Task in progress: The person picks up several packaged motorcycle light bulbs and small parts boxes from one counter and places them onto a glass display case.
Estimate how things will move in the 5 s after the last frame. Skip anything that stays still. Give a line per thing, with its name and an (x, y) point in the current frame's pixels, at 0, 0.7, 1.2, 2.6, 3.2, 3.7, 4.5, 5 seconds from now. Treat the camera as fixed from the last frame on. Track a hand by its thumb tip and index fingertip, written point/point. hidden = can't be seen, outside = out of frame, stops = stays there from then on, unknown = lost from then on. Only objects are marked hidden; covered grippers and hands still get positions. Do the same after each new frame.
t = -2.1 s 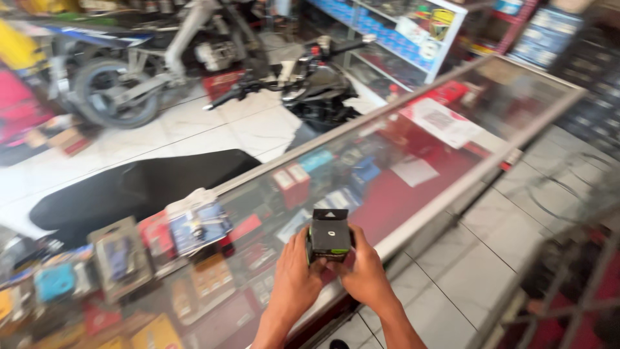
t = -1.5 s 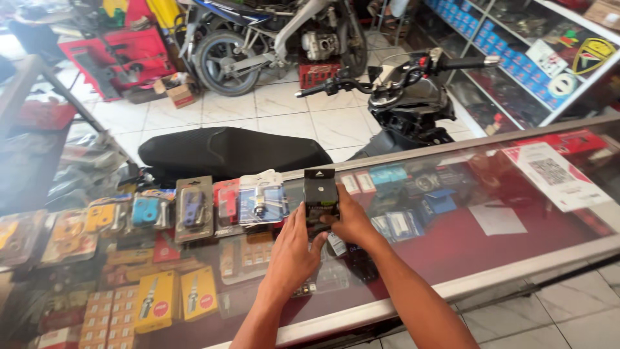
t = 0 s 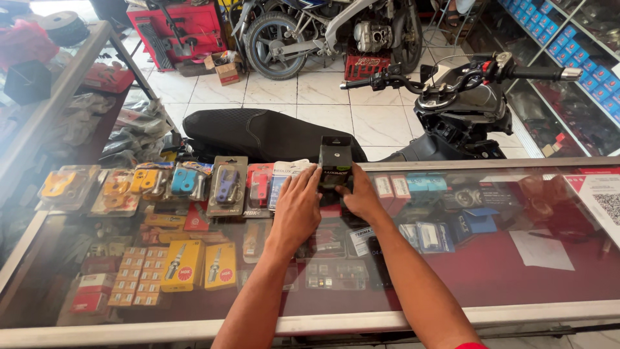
black Luximos bulb box: (335, 163) (337, 165) (349, 161) stops
left hand: (317, 196)/(318, 168) (318, 202)/(318, 174) (339, 220)/(343, 190) outside unknown
right hand: (338, 188)/(345, 160) (339, 189)/(347, 165) (350, 208)/(363, 179) unknown

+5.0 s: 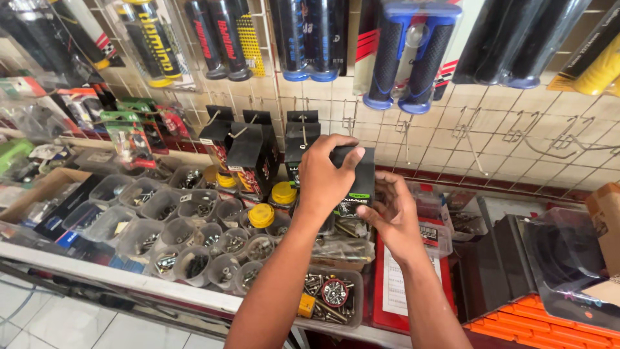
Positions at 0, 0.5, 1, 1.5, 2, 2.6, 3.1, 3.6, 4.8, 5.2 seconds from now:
black Luximos bulb box: (355, 182) (346, 184) (334, 183) (305, 203) (261, 259) outside outside outside hidden hidden
left hand: (360, 151)/(353, 142) (349, 153)/(351, 147) (333, 151)/(342, 143) (307, 226)/(292, 185) (270, 291)/(248, 264) outside outside unknown
right hand: (356, 211)/(372, 176) (347, 212)/(363, 179) (334, 209)/(351, 177) (310, 230)/(321, 196) (278, 288)/(274, 243) outside outside unknown

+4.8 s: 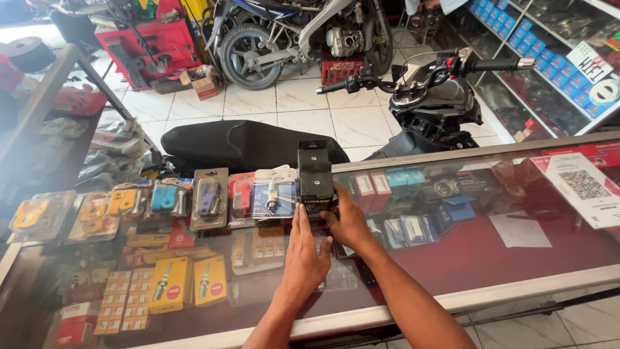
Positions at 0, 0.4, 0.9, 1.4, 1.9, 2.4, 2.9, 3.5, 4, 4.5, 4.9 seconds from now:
black Luximos bulb box: (317, 189) (316, 189) (320, 185) (324, 176) stops
left hand: (328, 239)/(298, 205) (328, 242)/(300, 206) (329, 244)/(300, 208) (351, 281)/(348, 246) outside/(447, 331) outside outside unknown
right hand: (323, 213)/(331, 180) (322, 211)/(328, 180) (321, 214)/(327, 189) (368, 275)/(376, 250) outside outside unknown

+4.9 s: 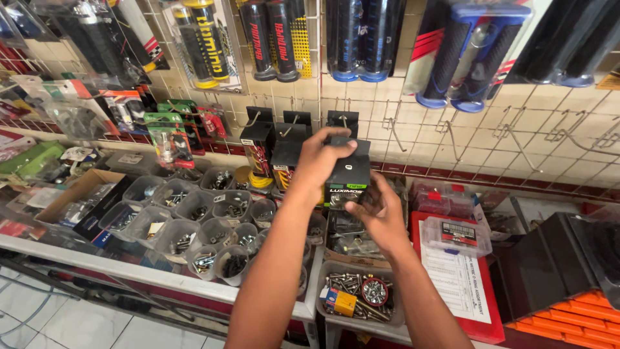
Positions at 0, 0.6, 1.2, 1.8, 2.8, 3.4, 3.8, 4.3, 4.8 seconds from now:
black Luximos bulb box: (349, 176) (345, 196) (288, 260) outside hidden hidden hidden hidden hidden
left hand: (354, 146)/(351, 134) (342, 231)/(331, 183) (297, 299)/(281, 258) outside unknown
right hand: (346, 206)/(359, 169) (339, 231)/(350, 195) (302, 296)/(302, 255) outside unknown

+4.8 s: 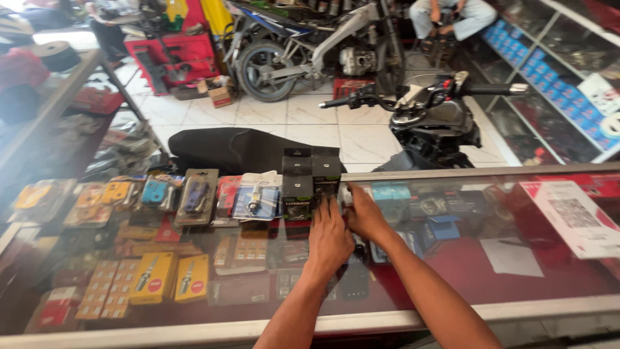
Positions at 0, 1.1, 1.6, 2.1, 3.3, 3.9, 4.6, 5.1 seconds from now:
left hand: (344, 230)/(330, 197) outside/(526, 341) outside unknown
right hand: (347, 209)/(348, 182) outside outside unknown

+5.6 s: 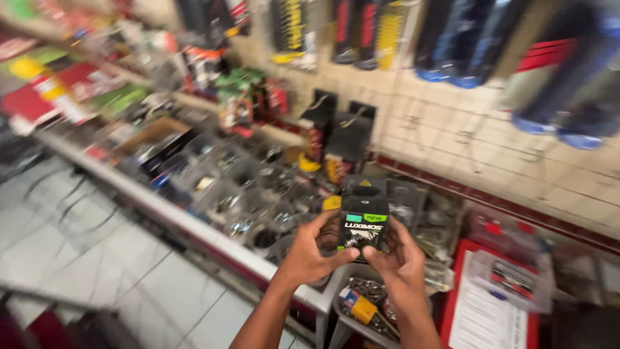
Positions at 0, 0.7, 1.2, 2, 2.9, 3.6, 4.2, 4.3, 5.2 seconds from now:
black Luximos bulb box: (363, 218) (169, 330) outside hidden hidden hidden hidden hidden hidden
left hand: (355, 253)/(346, 211) outside/(153, 328) outside unknown
right hand: (365, 248)/(379, 213) outside/(192, 305) outside outside unknown

